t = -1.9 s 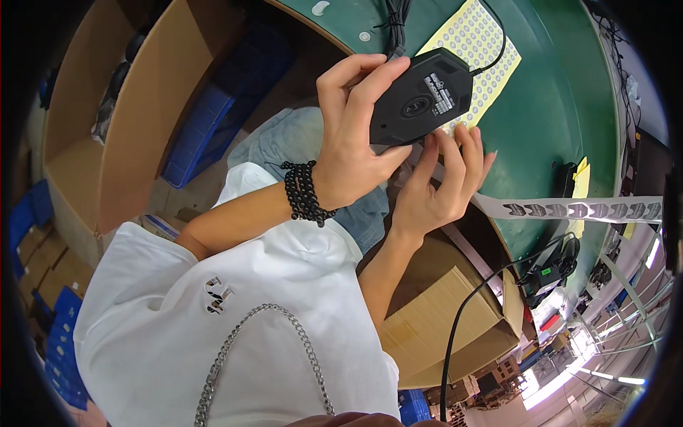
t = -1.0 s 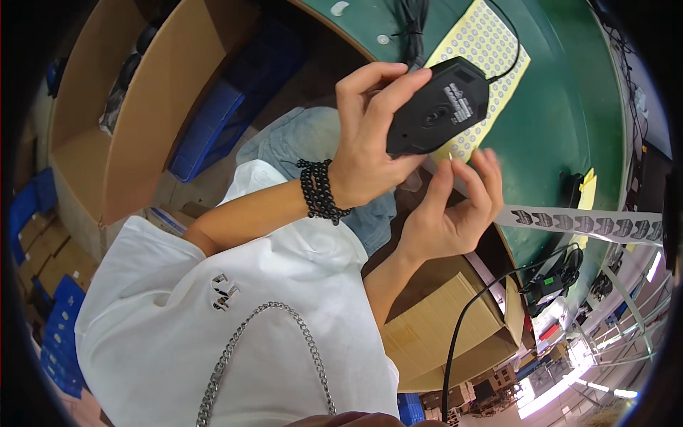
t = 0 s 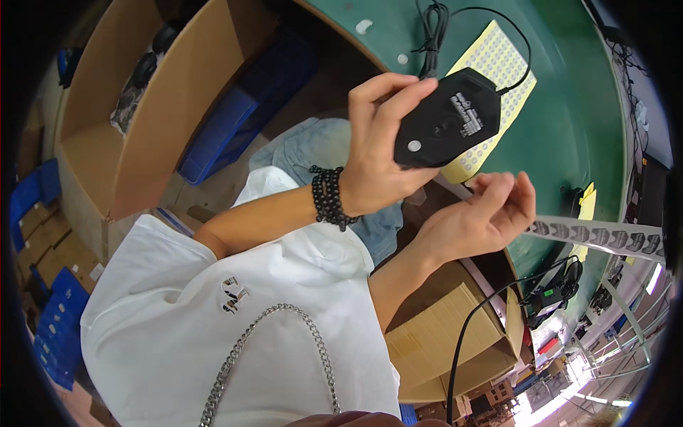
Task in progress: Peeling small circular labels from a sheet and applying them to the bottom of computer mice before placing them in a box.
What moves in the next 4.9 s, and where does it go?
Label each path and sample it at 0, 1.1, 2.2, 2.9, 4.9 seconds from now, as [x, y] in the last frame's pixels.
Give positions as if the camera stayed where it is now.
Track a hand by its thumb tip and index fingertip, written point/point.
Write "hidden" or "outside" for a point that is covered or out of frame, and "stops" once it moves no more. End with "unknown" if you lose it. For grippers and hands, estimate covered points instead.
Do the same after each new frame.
black wired mouse: [447, 120] [459, 352] hidden hidden hidden
left hand: [438, 154]/[436, 84] [354, 248]/[367, 244] [377, 220]/[380, 219] [380, 218]/[380, 219] unknown
right hand: [497, 173]/[514, 173] [469, 362]/[468, 354] [383, 335]/[374, 334] [455, 169]/[466, 157] [452, 168]/[462, 157]

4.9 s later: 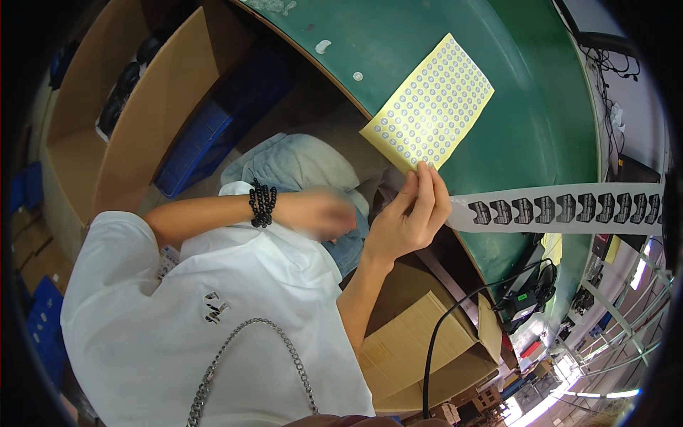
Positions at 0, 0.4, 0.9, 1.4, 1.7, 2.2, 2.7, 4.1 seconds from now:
small round sticker: hidden hidden [428, 179] [411, 219] [413, 218] [415, 166] [398, 158] [398, 152]
right hand: [414, 178]/[422, 167] [414, 179]/[418, 172] [414, 187]/[423, 185] [405, 220]/[417, 222] [405, 222]/[417, 225] [405, 178]/[420, 175] [394, 168]/[405, 164] [470, 210]/[498, 218]

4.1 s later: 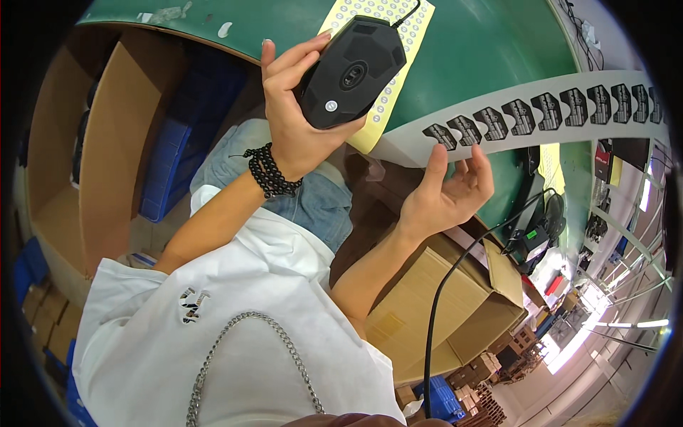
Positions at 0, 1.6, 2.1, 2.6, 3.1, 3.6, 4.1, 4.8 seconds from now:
black wired mouse: [351, 73] [355, 73] [356, 73] [356, 74] [354, 72] [356, 49] [367, 26] [340, 211]
small round sticker: [331, 106] [338, 110] [340, 110] [339, 111] [339, 109] [331, 85] [330, 72] hidden
black product label: [440, 136] [377, 57] [377, 56] [375, 56] [374, 55] [378, 23] [400, 3] hidden
left hand: [365, 100]/[323, 56] [370, 107]/[326, 57] [371, 106]/[326, 60] [373, 108]/[326, 60] [375, 109]/[326, 61] [376, 96]/[319, 31] [386, 77]/outside [266, 170]/[329, 200]
right hand: [439, 148]/[474, 150] [383, 73]/[450, 61] [383, 69]/[452, 61] [383, 69]/[447, 59] [374, 67]/[425, 40] [405, 120]/[443, 106] [414, 82]/[480, 50] [360, 267]/[393, 212]

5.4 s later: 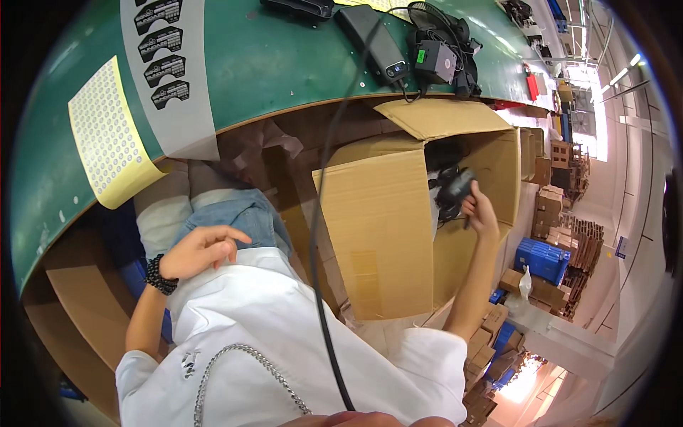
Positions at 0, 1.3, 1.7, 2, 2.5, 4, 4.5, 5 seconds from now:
small round sticker: hidden hidden hidden hidden [160, 161] [160, 216] [121, 189] [122, 180]
left hand: [231, 251]/[248, 248] [224, 233]/[227, 230] [223, 228]/[226, 224] stops
right hand: [473, 195]/[466, 199] [193, 202]/[182, 190] [170, 160]/[159, 149] [164, 157]/[151, 152] [171, 161]/[162, 162] [162, 221]/[159, 213] [128, 192]/[124, 185] [131, 176]/[129, 166]

